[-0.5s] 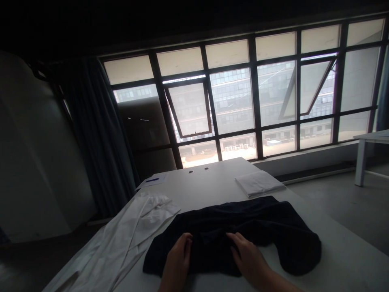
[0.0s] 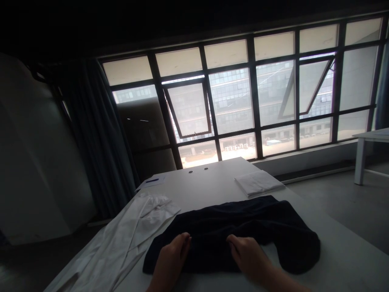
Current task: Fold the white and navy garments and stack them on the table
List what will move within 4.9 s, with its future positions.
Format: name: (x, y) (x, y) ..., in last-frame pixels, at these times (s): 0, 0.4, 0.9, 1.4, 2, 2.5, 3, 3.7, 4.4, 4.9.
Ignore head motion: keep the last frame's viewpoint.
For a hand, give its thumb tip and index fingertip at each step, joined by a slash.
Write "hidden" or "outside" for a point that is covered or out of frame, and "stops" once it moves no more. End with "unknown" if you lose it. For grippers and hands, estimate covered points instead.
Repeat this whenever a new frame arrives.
navy garment: (234, 229) (233, 229) (233, 229) (230, 228) (226, 235) (232, 246) (238, 248) (238, 249) (238, 248) (235, 255)
left hand: (188, 241)/(191, 238) (188, 288)/(197, 256) (181, 259)/(193, 253) (174, 255)/(181, 260) (175, 263)/(182, 262) outside/(227, 264) (240, 291)/outside outside/(240, 290) (203, 281)/(203, 248) (185, 271)/(188, 260)
right hand: (233, 246)/(228, 248) (231, 269)/(229, 259) (239, 270)/(231, 256) (258, 223)/(250, 226) (289, 206)/(283, 205) (330, 243)/(331, 249) (299, 264)/(293, 252) (286, 270)/(276, 246) (264, 255)/(258, 232) (272, 250)/(270, 238)

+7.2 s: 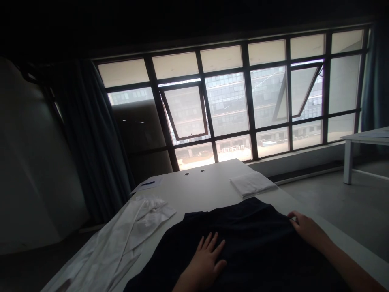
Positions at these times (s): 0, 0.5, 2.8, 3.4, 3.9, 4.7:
right hand: (291, 218)/(288, 218) (293, 227)/(299, 234) unknown

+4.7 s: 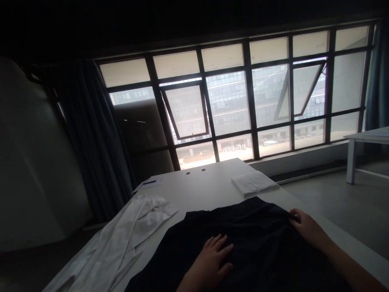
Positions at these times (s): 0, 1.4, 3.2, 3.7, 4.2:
left hand: (233, 271)/(235, 246) (231, 267)/(232, 244) (241, 257)/(235, 233) unknown
right hand: (289, 218)/(288, 216) (266, 232)/(263, 229) (304, 245)/(308, 236) unknown

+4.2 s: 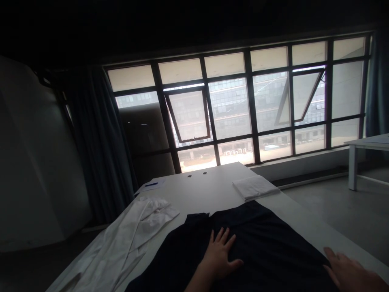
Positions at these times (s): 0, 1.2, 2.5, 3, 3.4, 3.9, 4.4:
navy garment: (243, 252) (231, 253) (243, 247) stops
left hand: (244, 263)/(237, 236) (202, 238)/(193, 225) (192, 219)/(194, 219) (192, 211)/(192, 212) (191, 222)/(191, 221) (190, 216)/(190, 220) (190, 215)/(190, 217)

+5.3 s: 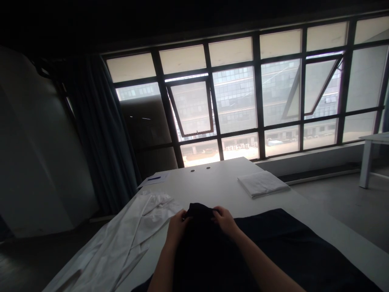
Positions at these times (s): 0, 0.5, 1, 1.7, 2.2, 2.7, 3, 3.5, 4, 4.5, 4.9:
navy garment: (255, 247) (255, 247) (255, 247) (255, 247) (258, 247) (251, 250) (251, 250) (253, 248) (252, 250) (243, 258) (244, 255)
left hand: (190, 217)/(190, 218) (193, 220)/(193, 220) (192, 220)/(193, 221) (183, 223)/(185, 223) (181, 235)/(185, 230) (176, 232)/(180, 230) (181, 228)/(183, 228) (183, 228)/(181, 229) (198, 221)/(197, 221) (221, 244)/(207, 226) (214, 253)/(203, 231)
right hand: (212, 211)/(211, 211) (212, 210)/(211, 211) (213, 209)/(211, 208) (215, 214)/(213, 214) (217, 233)/(212, 233) (200, 250)/(196, 249) (208, 232)/(203, 232) (213, 230)/(210, 222) (211, 233)/(209, 219) (226, 231)/(226, 217) (274, 216)/(277, 205)

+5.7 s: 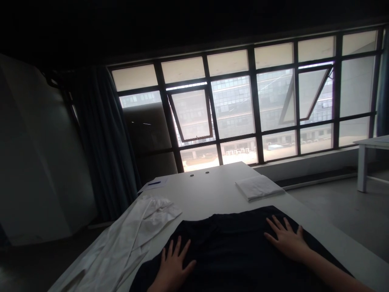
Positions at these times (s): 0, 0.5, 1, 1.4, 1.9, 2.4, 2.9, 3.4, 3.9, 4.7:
navy garment: (236, 255) (234, 249) (233, 254) (232, 253) (233, 253) (233, 252) (233, 250) (233, 245) (233, 246) (228, 236)
left hand: (195, 262)/(188, 241) (187, 251)/(186, 235) unknown
right hand: (266, 234)/(268, 219) (265, 215)/(265, 207) (269, 216)/(270, 210) (272, 216)/(270, 210) (260, 227)/(266, 215) (260, 228)/(265, 215) (265, 227)/(265, 217) outside/(247, 291) outside (290, 246)/(272, 234)

